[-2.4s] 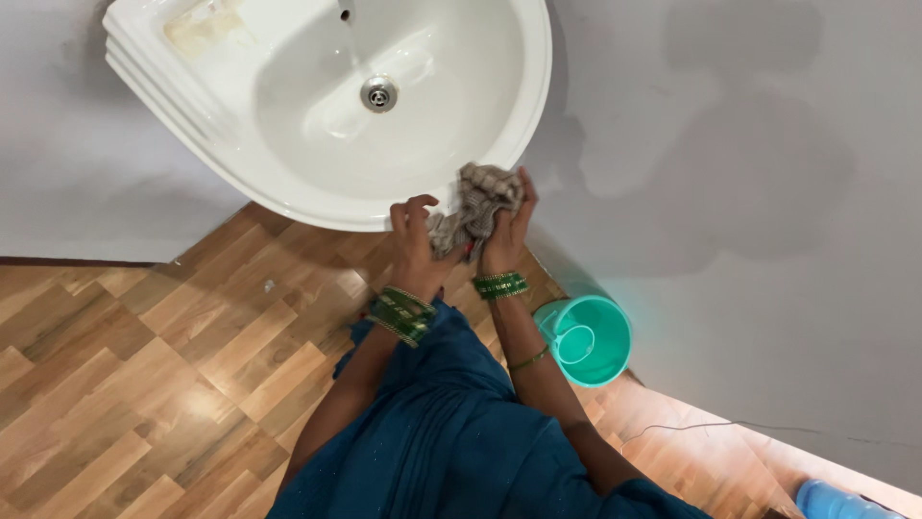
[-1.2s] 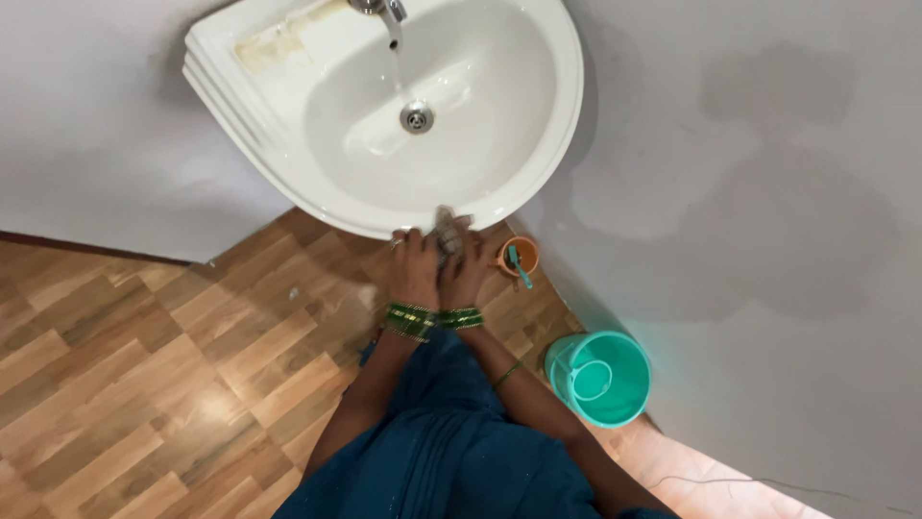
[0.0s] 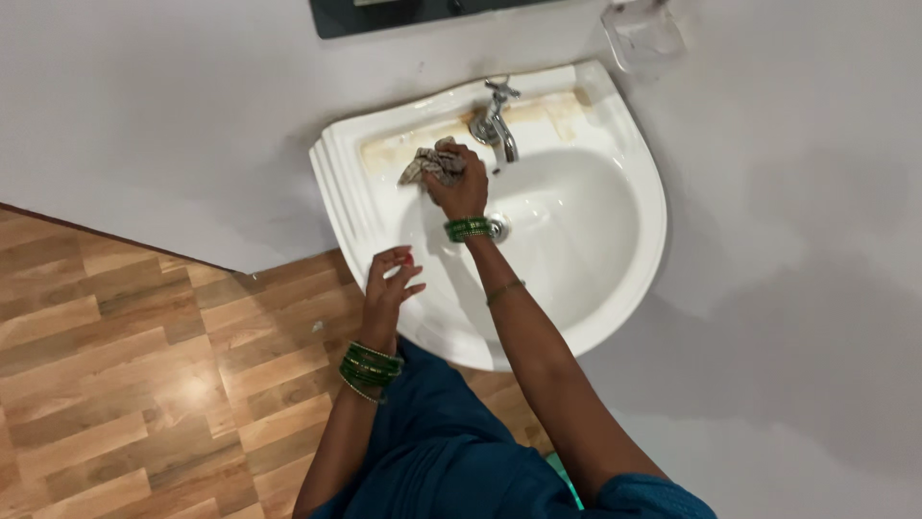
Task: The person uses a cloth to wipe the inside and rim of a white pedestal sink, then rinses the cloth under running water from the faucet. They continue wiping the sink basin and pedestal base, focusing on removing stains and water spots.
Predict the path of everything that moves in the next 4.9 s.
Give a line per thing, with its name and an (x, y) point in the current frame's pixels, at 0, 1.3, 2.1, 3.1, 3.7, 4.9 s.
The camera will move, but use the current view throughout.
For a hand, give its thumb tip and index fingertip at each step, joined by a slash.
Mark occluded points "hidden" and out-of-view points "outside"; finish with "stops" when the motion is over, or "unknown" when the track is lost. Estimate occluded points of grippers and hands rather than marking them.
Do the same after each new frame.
beige checked cloth: (432, 164) (397, 179) (427, 262) (480, 321) (566, 321) (574, 315)
left hand: (406, 262)/(403, 248) (379, 255)/(362, 249) (383, 265)/(369, 257) (490, 339)/(476, 323) (575, 371)/(564, 339) (554, 330)/(545, 316)
right hand: (420, 181)/(441, 153) (402, 196)/(400, 174) (422, 248)/(416, 238) (466, 345)/(467, 329) (556, 331)/(567, 318) (591, 308)/(595, 288)

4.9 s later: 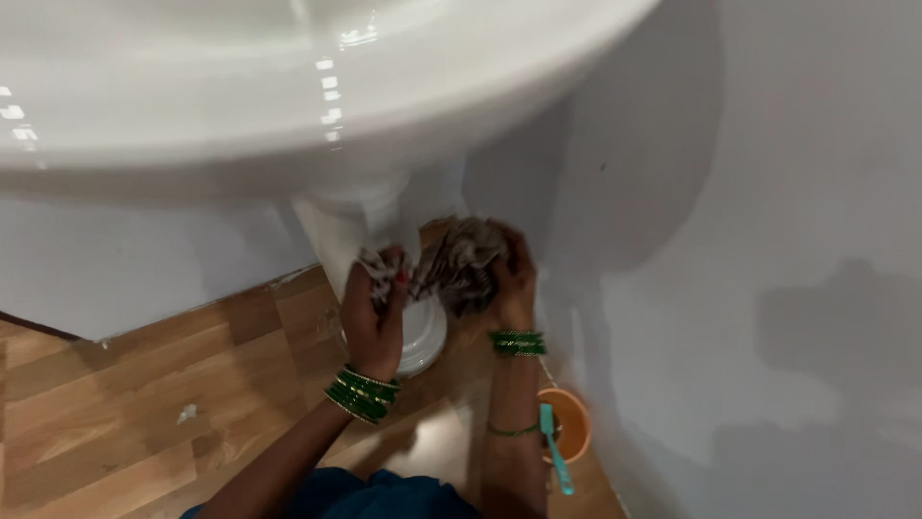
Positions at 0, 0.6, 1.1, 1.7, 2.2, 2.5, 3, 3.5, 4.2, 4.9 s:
beige checked cloth: (449, 262) (369, 287) (387, 260) (363, 113) (489, 99) (496, 98) (476, 169) (487, 255) (457, 198) (433, 189)
left hand: (401, 279)/(388, 257) (241, 239)/(197, 224) (236, 264)/(218, 265) (220, 90)/(224, 78) (428, 81)/outside (419, 66)/outside (409, 132)/(358, 98) (435, 218)/(403, 184) (425, 205)/(400, 149) (430, 236)/(397, 203)
right hand: (487, 258)/(492, 223) (495, 305)/(492, 282) (543, 260)/(543, 251) (400, 78)/(396, 64) (441, 39)/outside (440, 43)/outside (464, 161)/(476, 138) (526, 232)/(550, 218) (487, 185)/(500, 158) (404, 200)/(408, 162)

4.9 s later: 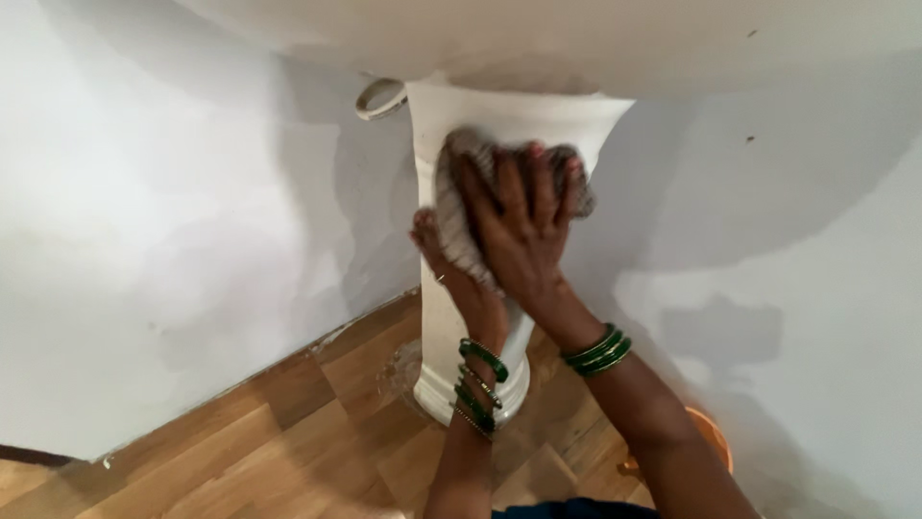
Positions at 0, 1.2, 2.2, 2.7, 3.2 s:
beige checked cloth: (475, 187) (549, 314) (574, 253) (573, 311) (553, 233)
left hand: (474, 247)/(422, 215) (534, 328)/(480, 298) (580, 242)/(524, 206) (544, 320)/(500, 308) (523, 256)/(476, 174)
right hand: (446, 205)/(453, 154) (544, 247)/(569, 209) (571, 188)/(566, 157) (579, 248)/(561, 214) (515, 242)/(590, 173)

